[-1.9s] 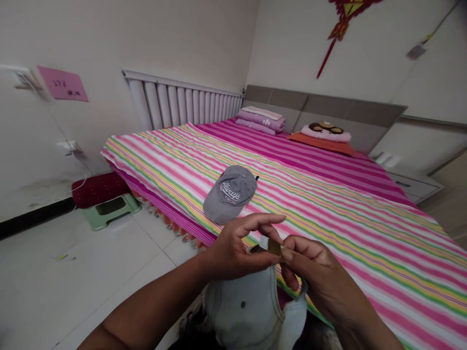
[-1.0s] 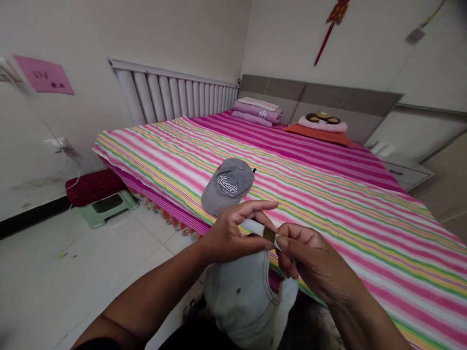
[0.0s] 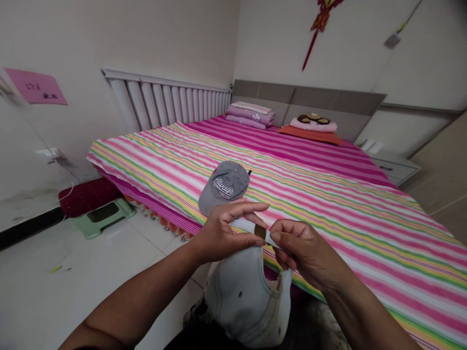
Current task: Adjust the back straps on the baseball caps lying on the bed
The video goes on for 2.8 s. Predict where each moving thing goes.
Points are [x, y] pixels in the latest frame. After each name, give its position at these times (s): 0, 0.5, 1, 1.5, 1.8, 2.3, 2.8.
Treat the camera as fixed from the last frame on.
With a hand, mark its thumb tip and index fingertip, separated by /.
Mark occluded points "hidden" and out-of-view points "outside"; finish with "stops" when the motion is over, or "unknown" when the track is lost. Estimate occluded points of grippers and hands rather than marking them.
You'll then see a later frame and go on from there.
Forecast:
white baseball cap with dark logo: [246, 293] [254, 292] [248, 294] [250, 284] [251, 285] [254, 289] [257, 297]
left hand: [266, 247]/[270, 207] [266, 244]/[267, 233] [262, 242]/[267, 233] [261, 233]/[262, 227] [257, 213]/[255, 222] [252, 244]/[270, 221] [271, 235]/[269, 235]
right hand: [269, 232]/[275, 244] [273, 228]/[279, 240] [266, 230]/[275, 241] [270, 222]/[273, 238] [271, 225]/[277, 234] [278, 224]/[284, 236] [277, 236]/[282, 245]

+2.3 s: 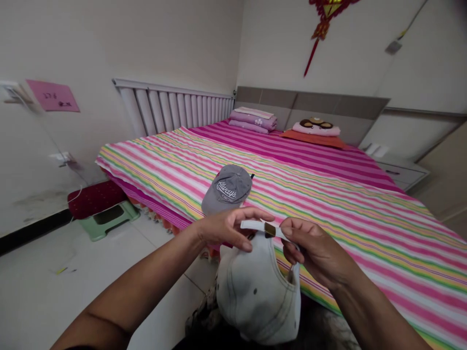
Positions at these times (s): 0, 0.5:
white baseball cap with dark logo: [257, 289] [260, 298]
left hand: [255, 245]/[272, 222] [274, 236]/[272, 237]
right hand: [280, 226]/[287, 238] [279, 237]/[285, 247]

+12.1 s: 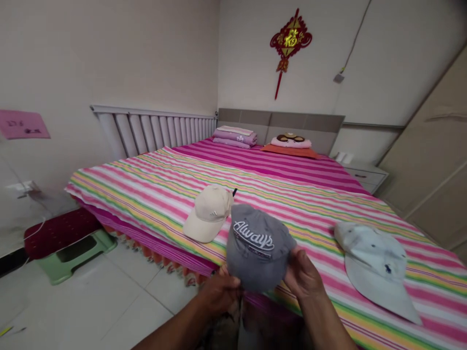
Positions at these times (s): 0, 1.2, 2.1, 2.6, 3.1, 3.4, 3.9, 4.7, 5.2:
gray baseball cap with white lettering: [258, 247] [265, 300] [275, 336] [269, 338] [269, 349] outside outside [263, 349] [264, 349]
left hand: [240, 281]/[243, 266] [222, 234]/[255, 239] [255, 277]/[256, 273] [253, 285]/[264, 262] [263, 281]/[267, 270] [267, 290]/[270, 274] [267, 280]/[272, 267] [265, 273]/[269, 261] [269, 274]/[273, 263]

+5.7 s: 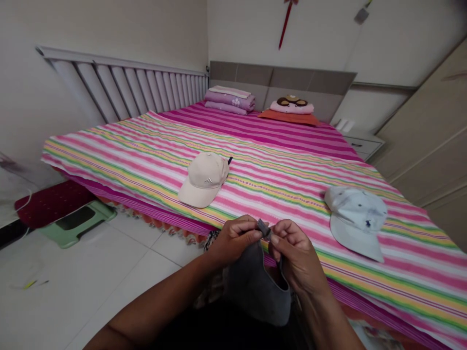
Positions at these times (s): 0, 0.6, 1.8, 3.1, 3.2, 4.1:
gray baseball cap with white lettering: [256, 282] [256, 280] [264, 275] [256, 282] [254, 285] [253, 282]
left hand: [262, 233]/[269, 231] [265, 231]/[256, 239] [266, 235]/[266, 228] [266, 242]/[260, 242] [267, 243]/[259, 243] [269, 245]/[264, 238]
right hand: [271, 234]/[277, 231] [263, 242]/[260, 233] [274, 233]/[274, 226] [278, 232]/[282, 242] [274, 234]/[279, 241] [273, 232]/[280, 239]

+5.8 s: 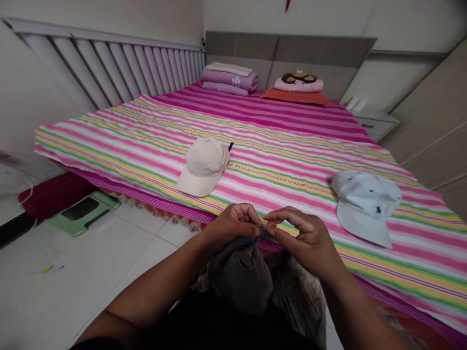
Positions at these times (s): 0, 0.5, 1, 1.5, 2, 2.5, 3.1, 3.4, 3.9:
gray baseball cap with white lettering: [242, 274] [243, 275] [248, 271] [252, 269] [255, 270] [255, 274] [255, 271] [253, 271] [251, 270]
left hand: [263, 233]/[257, 224] [263, 227]/[257, 222] [262, 223]/[253, 218] stops
right hand: [268, 226]/[263, 219] [276, 218]/[275, 212] [265, 230]/[272, 211] [267, 226]/[267, 223] [266, 227]/[262, 224] [270, 219]/[266, 217] [266, 230]/[267, 223] [266, 230]/[261, 234] [271, 252]/[266, 255]

